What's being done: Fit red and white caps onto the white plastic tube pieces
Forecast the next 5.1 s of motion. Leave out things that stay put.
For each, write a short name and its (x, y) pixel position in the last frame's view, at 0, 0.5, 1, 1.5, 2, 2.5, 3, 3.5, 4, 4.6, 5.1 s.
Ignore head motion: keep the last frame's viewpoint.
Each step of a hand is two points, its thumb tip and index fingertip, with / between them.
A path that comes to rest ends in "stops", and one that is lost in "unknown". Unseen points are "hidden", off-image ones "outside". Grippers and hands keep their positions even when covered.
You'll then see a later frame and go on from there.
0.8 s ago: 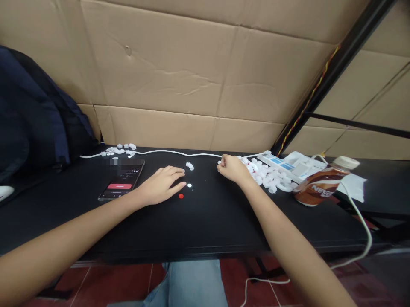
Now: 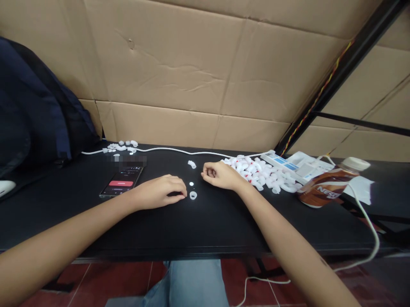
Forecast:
small white cap: (192, 183) (192, 183) (192, 183) (192, 183) (191, 184) (188, 196) (188, 196) (188, 196) (186, 196) (185, 194) (181, 181)
round white plastic socket piece: (193, 195) (193, 195) (192, 196) (188, 197) (188, 197) (188, 197) (188, 197) (188, 197) (186, 198) (185, 195) (181, 183)
curved white plastic tube piece: (192, 164) (192, 164) (192, 164) (192, 164) (192, 164) (192, 164) (192, 164) (192, 163) (194, 169) (197, 170) (190, 175)
left hand: (184, 197)/(187, 200) (192, 195)/(197, 194) (191, 201)/(194, 200) (182, 195)/(185, 192) (165, 190)/(164, 191) (164, 194)/(165, 194) (182, 197)/(187, 196) (185, 198)/(190, 198) (186, 201)/(189, 198) (185, 199)/(188, 195) (183, 186)/(184, 182)
right hand: (205, 175)/(208, 177) (204, 175)/(207, 177) (205, 175)/(206, 177) (205, 175)/(206, 177) (192, 185)/(191, 184) (189, 194)/(186, 192) (190, 183)/(189, 184) (196, 173)/(192, 170) (197, 171)/(196, 172) (196, 172)/(194, 171) (191, 179)/(184, 174)

